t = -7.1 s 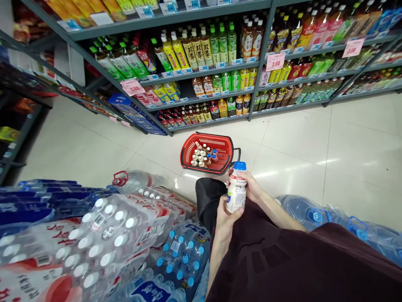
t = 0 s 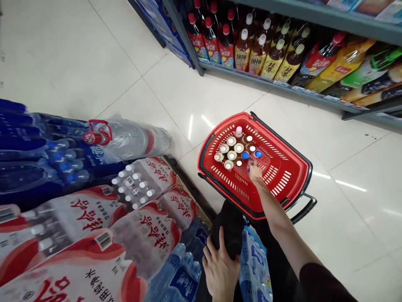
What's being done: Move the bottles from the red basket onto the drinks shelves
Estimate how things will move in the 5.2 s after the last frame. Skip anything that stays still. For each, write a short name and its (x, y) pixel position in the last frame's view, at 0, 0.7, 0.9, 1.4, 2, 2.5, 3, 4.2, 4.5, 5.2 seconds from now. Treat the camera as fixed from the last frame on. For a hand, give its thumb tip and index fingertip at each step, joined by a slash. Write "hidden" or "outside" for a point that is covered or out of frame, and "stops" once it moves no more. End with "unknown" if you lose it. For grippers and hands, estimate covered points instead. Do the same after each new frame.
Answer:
left hand: (228, 255)/(219, 228) (233, 261)/(222, 240) (233, 292)/(233, 265) outside unknown
right hand: (251, 169)/(249, 163) outside outside unknown

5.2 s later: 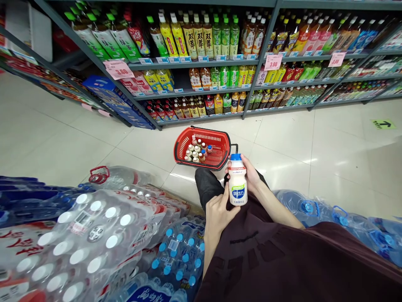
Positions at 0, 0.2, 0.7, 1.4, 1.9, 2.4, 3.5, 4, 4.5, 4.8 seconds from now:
left hand: (234, 200)/(229, 181) (233, 201)/(229, 181) (232, 201)/(228, 180) (232, 201)/(231, 183) (239, 201)/(237, 188) (243, 205)/(238, 187) (246, 204)/(238, 189) (246, 203)/(238, 188) (245, 202)/(236, 185) (242, 200)/(231, 181)
right hand: (239, 153)/(229, 158) (239, 153)/(229, 158) (241, 151)/(232, 156) (245, 166)/(232, 160) (235, 175)/(228, 165) (239, 167)/(230, 164) (244, 152)/(228, 159) (244, 152)/(228, 158) (243, 153)/(228, 165) (247, 153)/(233, 155)

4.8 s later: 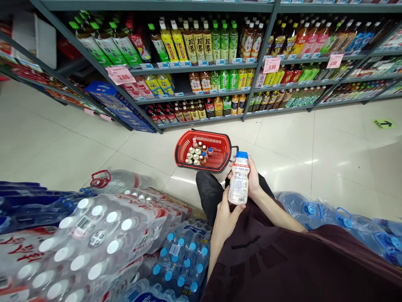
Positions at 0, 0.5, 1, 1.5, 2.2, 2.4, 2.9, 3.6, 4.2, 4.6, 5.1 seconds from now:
left hand: (244, 203)/(233, 184) (244, 203)/(229, 183) (235, 199)/(232, 184) (231, 198)/(234, 195) (230, 199)/(233, 197) (228, 200)/(232, 199) (225, 200)/(229, 204) (229, 196)/(228, 191) (237, 198)/(227, 184) (237, 199)/(225, 183) (229, 198)/(229, 186)
right hand: (248, 155)/(234, 158) (247, 157)/(237, 159) (246, 158)/(236, 159) (251, 156)/(241, 156) (251, 156)/(241, 156) (250, 156)/(239, 156) (250, 158)/(240, 157) (256, 155)/(247, 155) (254, 155)/(241, 159) (251, 154)/(239, 154) (247, 155)/(229, 161)

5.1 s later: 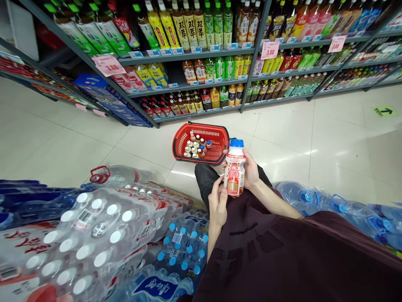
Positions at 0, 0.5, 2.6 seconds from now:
white yogurt drink bottle with blue cap: (235, 169) (233, 167) (228, 176)
right hand: (243, 145)/(224, 151) (242, 145)/(225, 150) (229, 154)/(227, 158)

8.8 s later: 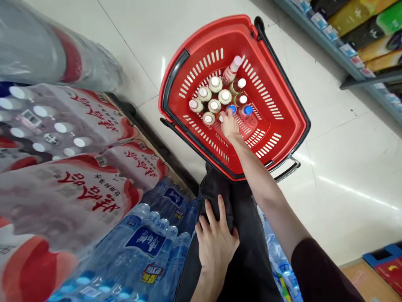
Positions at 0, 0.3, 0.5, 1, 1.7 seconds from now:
amber tea bottle with white cap: (223, 121) (230, 144) (243, 183) hidden hidden
left hand: (226, 226)/(218, 196) (231, 226)/(220, 197) (226, 227)/(211, 201) (212, 287)/(205, 259) outside
right hand: (226, 123)/(220, 116) (228, 146)/(226, 138) (236, 175)/(238, 169) unknown

